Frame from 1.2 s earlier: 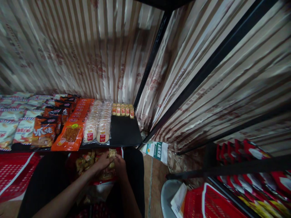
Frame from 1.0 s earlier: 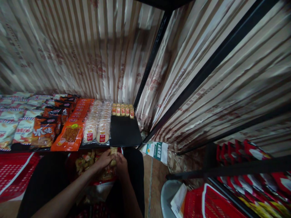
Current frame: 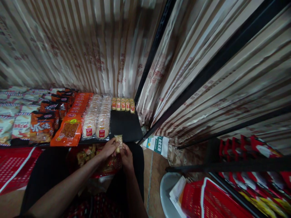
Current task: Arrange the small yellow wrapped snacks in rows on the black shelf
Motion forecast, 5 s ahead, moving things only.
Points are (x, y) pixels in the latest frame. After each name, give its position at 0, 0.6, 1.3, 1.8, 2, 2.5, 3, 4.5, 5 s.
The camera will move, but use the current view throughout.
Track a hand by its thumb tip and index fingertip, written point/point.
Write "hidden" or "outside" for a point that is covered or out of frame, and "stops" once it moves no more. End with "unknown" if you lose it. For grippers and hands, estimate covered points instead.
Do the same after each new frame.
small yellow wrapped snack: (118, 143) (121, 138) (122, 133) (124, 130) (124, 129) (124, 124) (126, 120) (126, 112) (127, 110)
left hand: (120, 141)/(120, 143) (123, 136)/(121, 138) (122, 132)/(121, 132) (118, 126)/(121, 129) (118, 126)/(120, 128) (120, 123)/(121, 124) (127, 122)/(124, 121) (125, 117)/(126, 114) (125, 114)/(126, 111)
right hand: (120, 147)/(119, 143) (123, 143)/(123, 139) (125, 138)/(125, 134) (128, 133)/(131, 127) (128, 130)/(130, 125) (128, 123)/(128, 119) (127, 118)/(127, 115) (127, 113)/(127, 110) (129, 112)/(129, 108)

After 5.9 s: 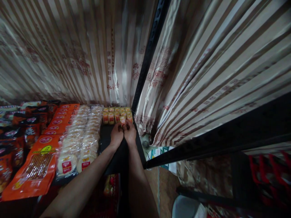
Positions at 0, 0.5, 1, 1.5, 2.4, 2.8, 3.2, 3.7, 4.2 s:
left hand: (121, 128)/(122, 124) (121, 128)/(123, 122) (121, 129)/(125, 125) (121, 130)/(124, 125) (121, 131)/(124, 126) (121, 129)/(124, 127) (120, 131)/(124, 129) (121, 140)/(124, 137) (117, 157)/(122, 153)
right hand: (125, 126)/(126, 120) (125, 125)/(125, 121) (127, 126)/(125, 123) (126, 126)/(125, 123) (126, 127)/(124, 123) (126, 127)/(124, 124) (125, 129)/(123, 125) (125, 136)/(122, 133) (121, 153)/(119, 149)

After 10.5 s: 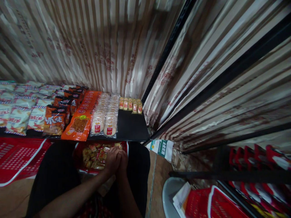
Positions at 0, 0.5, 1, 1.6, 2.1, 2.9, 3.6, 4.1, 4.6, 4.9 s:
small yellow wrapped snack: (118, 147) (121, 146) (125, 144) (128, 140) (129, 136) (130, 129) (130, 123) (129, 119) (129, 115) (129, 112)
left hand: (119, 152)/(123, 153) (121, 153)/(126, 152) (122, 150)/(127, 147) (125, 144)/(125, 140) (127, 140)/(128, 137) (127, 133)/(129, 130) (127, 128)/(128, 124) (129, 124)/(128, 120) (128, 119)/(128, 116) (129, 116)/(129, 114)

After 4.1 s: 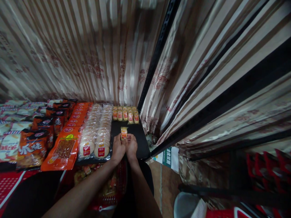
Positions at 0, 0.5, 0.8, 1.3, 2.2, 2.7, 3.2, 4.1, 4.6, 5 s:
small yellow wrapped snack: (124, 133) (124, 127) (123, 124) (124, 121) (126, 119) stops
left hand: (123, 139)/(123, 134) (123, 133)/(122, 129) (123, 130)/(124, 126) (124, 128)/(124, 124) (125, 125)/(126, 122) stops
right hand: (126, 138)/(126, 136) (125, 132)/(126, 130) (126, 128)/(126, 127) (127, 126)/(126, 124) (129, 125)/(127, 123) (129, 126)/(127, 122) (128, 126)/(126, 121) (129, 126)/(127, 121) (130, 126)/(129, 121) (130, 126)/(130, 120)

